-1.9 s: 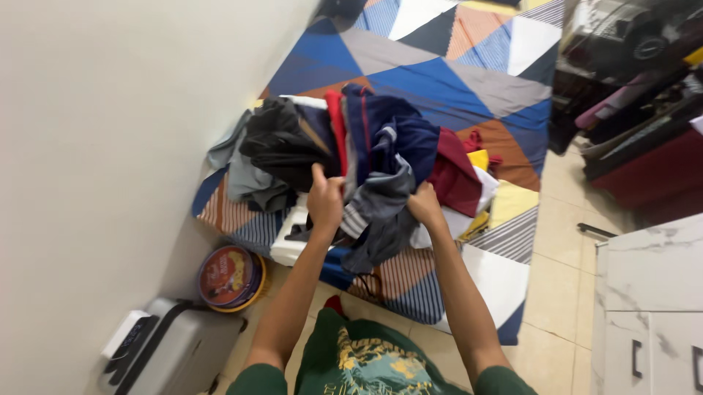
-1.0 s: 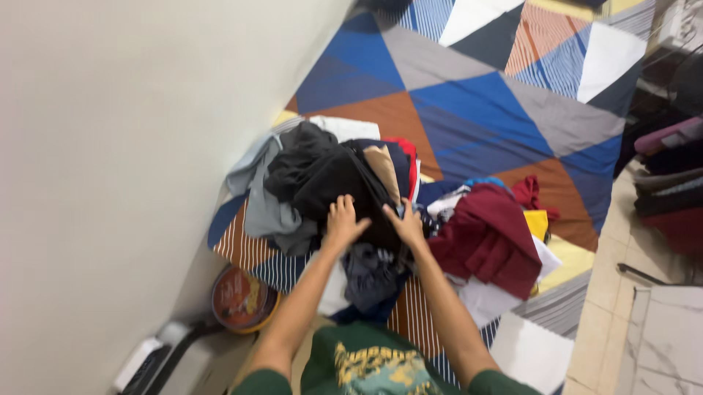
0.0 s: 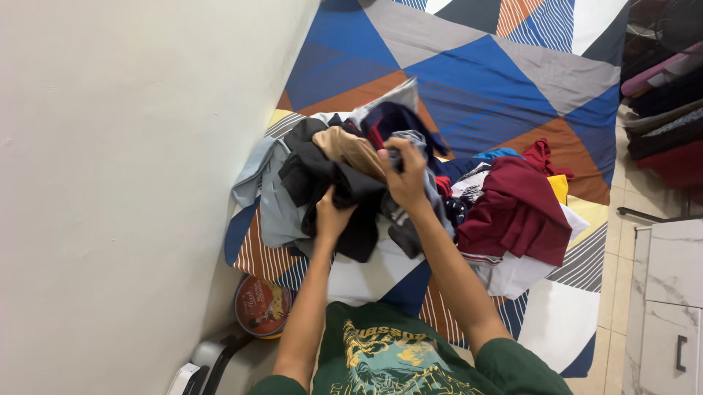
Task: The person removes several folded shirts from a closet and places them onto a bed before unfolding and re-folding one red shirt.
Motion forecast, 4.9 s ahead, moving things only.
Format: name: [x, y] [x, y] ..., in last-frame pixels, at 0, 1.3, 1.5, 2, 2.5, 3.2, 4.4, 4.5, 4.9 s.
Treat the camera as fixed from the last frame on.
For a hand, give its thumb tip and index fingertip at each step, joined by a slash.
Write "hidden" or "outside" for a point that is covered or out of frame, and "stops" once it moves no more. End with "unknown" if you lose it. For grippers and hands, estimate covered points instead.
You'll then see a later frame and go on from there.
bundle of navy, red and black clothes: [368, 170] [383, 163] [385, 176] [386, 179] [391, 175] stops
left hand: [357, 198]/[342, 183] [366, 185]/[359, 166] [363, 191]/[360, 178] [384, 193]/[379, 172] [398, 205]/[396, 177] [554, 300]/[560, 271] outside outside outside
right hand: [382, 151]/[388, 150] [383, 183]/[376, 178] [386, 212]/[374, 203] [399, 211]/[399, 191] [416, 226]/[422, 203] [572, 320]/[592, 302] outside outside outside

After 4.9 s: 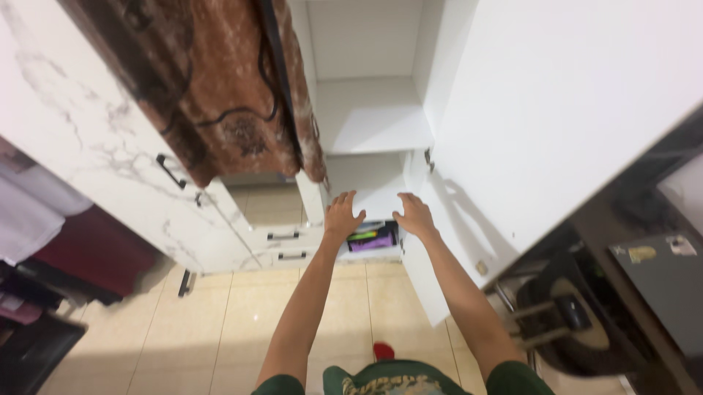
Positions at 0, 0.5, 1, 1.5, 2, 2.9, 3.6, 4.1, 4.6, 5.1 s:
left hand: [363, 213]/[354, 191] [368, 187]/[360, 168] [364, 181]/[355, 161] [291, 205]/[275, 192] [131, 297]/[102, 300] outside outside outside outside outside
right hand: [395, 214]/[399, 195] [398, 190]/[402, 174] [389, 185]/[393, 168] [310, 204]/[307, 192] [161, 271]/[149, 263] outside outside outside outside outside

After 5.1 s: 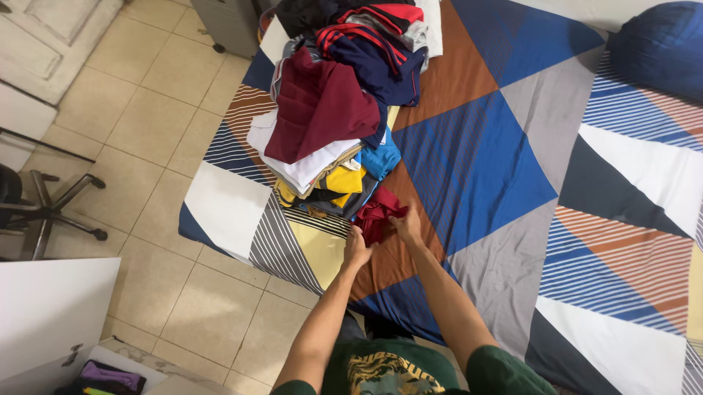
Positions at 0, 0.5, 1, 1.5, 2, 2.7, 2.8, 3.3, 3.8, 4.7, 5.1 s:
red T-shirt: [380, 214] [386, 209] [406, 179] [441, 184] [501, 219] [485, 243] [498, 253] [575, 251] outside [546, 243] [536, 239]
left hand: [378, 241]/[361, 226] [386, 214]/[385, 201] [379, 156]/[381, 142] [439, 190]/[429, 161] [561, 213]/[554, 206] [466, 202]/[468, 195] [456, 231]/[468, 214] [597, 189]/[596, 183] outside [477, 223]/[473, 212] [470, 265]/[446, 254]
right hand: [391, 212]/[404, 200] [407, 193]/[401, 202] [467, 168]/[460, 181] [499, 164]/[489, 164] [534, 247]/[568, 227] [573, 274]/[594, 292] [586, 294]/[593, 304] [655, 329]/[675, 338] outside [487, 269]/[483, 258] [562, 276]/[571, 271]

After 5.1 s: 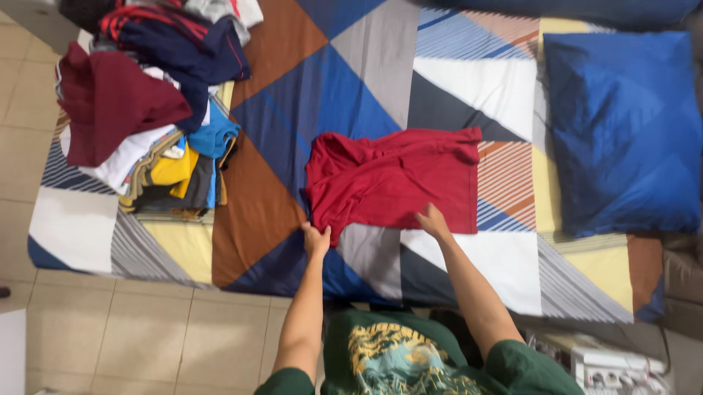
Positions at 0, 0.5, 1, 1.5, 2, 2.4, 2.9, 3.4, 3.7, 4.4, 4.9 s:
red T-shirt: [391, 181] [392, 186] [394, 200] [380, 205] [383, 203] [409, 113] [369, 195] [371, 198] [371, 199] [371, 135] [371, 213]
left hand: [332, 223]/[310, 218] [337, 238]/[332, 239] [318, 245]/[315, 247] [291, 231]/[290, 227] [296, 214]/[296, 204] [232, 133]/[236, 112] [287, 242]/[289, 250] [293, 252]/[277, 244] [294, 258]/[289, 262] [244, 169]/[234, 148] [298, 270]/[298, 266]
right hand: [412, 209]/[423, 202] [453, 214]/[482, 211] [482, 246]/[470, 255] [453, 226]/[450, 224] [467, 221]/[461, 220] [590, 144]/[577, 133] [459, 235]/[465, 233] [468, 241]/[469, 241] [468, 239]/[463, 241] [537, 150]/[528, 147] [462, 258]/[464, 259]

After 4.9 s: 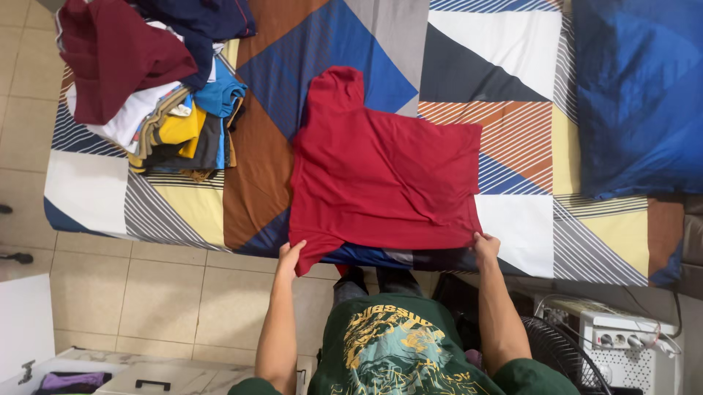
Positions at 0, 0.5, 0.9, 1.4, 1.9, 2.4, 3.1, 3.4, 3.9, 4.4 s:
red T-shirt: [382, 178] [386, 161] [387, 162] [411, 95] [402, 139] [392, 178] [394, 182] [395, 185] [400, 117] [400, 124]
left hand: [308, 233]/[309, 229] [299, 180]/[284, 175] [290, 195]/[292, 202] [272, 66]/[275, 65] [286, 188]/[289, 190] [315, 200]/[302, 192] [345, 110]/[352, 96] [346, 107]/[350, 101] [335, 43]/[333, 34] [347, 78]/[345, 76]
right hand: [474, 224]/[476, 225] [479, 189]/[475, 196] [482, 208]/[478, 214] [568, 80]/[554, 77] [513, 175]/[510, 176] [486, 198]/[499, 195] [466, 148]/[464, 127] [462, 139]/[462, 130] [482, 81]/[488, 76] [491, 98]/[488, 94]

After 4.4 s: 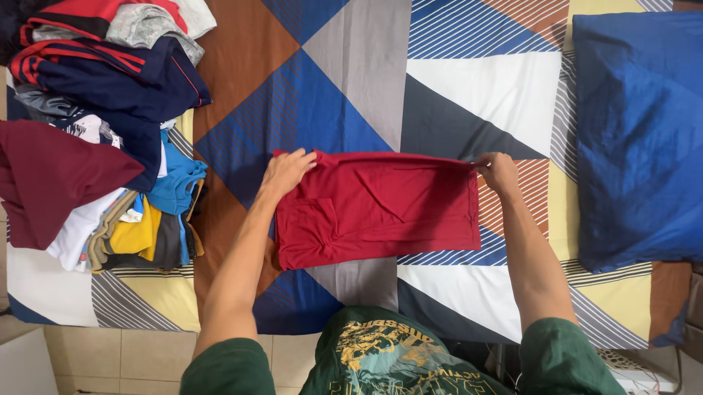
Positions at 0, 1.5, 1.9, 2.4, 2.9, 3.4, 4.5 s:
red T-shirt: [377, 206] [379, 213] [379, 212] [369, 214] [348, 219] [380, 217] [382, 215]
left hand: [312, 164]/[311, 160] [286, 239]/[281, 241] [289, 249]/[271, 255] [274, 263]/[273, 262] [316, 267]/[307, 263] [419, 274]/[415, 263] [421, 181]/[418, 173]
right hand: [478, 167]/[475, 161] [333, 240]/[328, 232] [324, 218]/[325, 209] [284, 191]/[287, 178] [301, 183]/[296, 171] [419, 184]/[411, 179] [421, 259]/[431, 261]

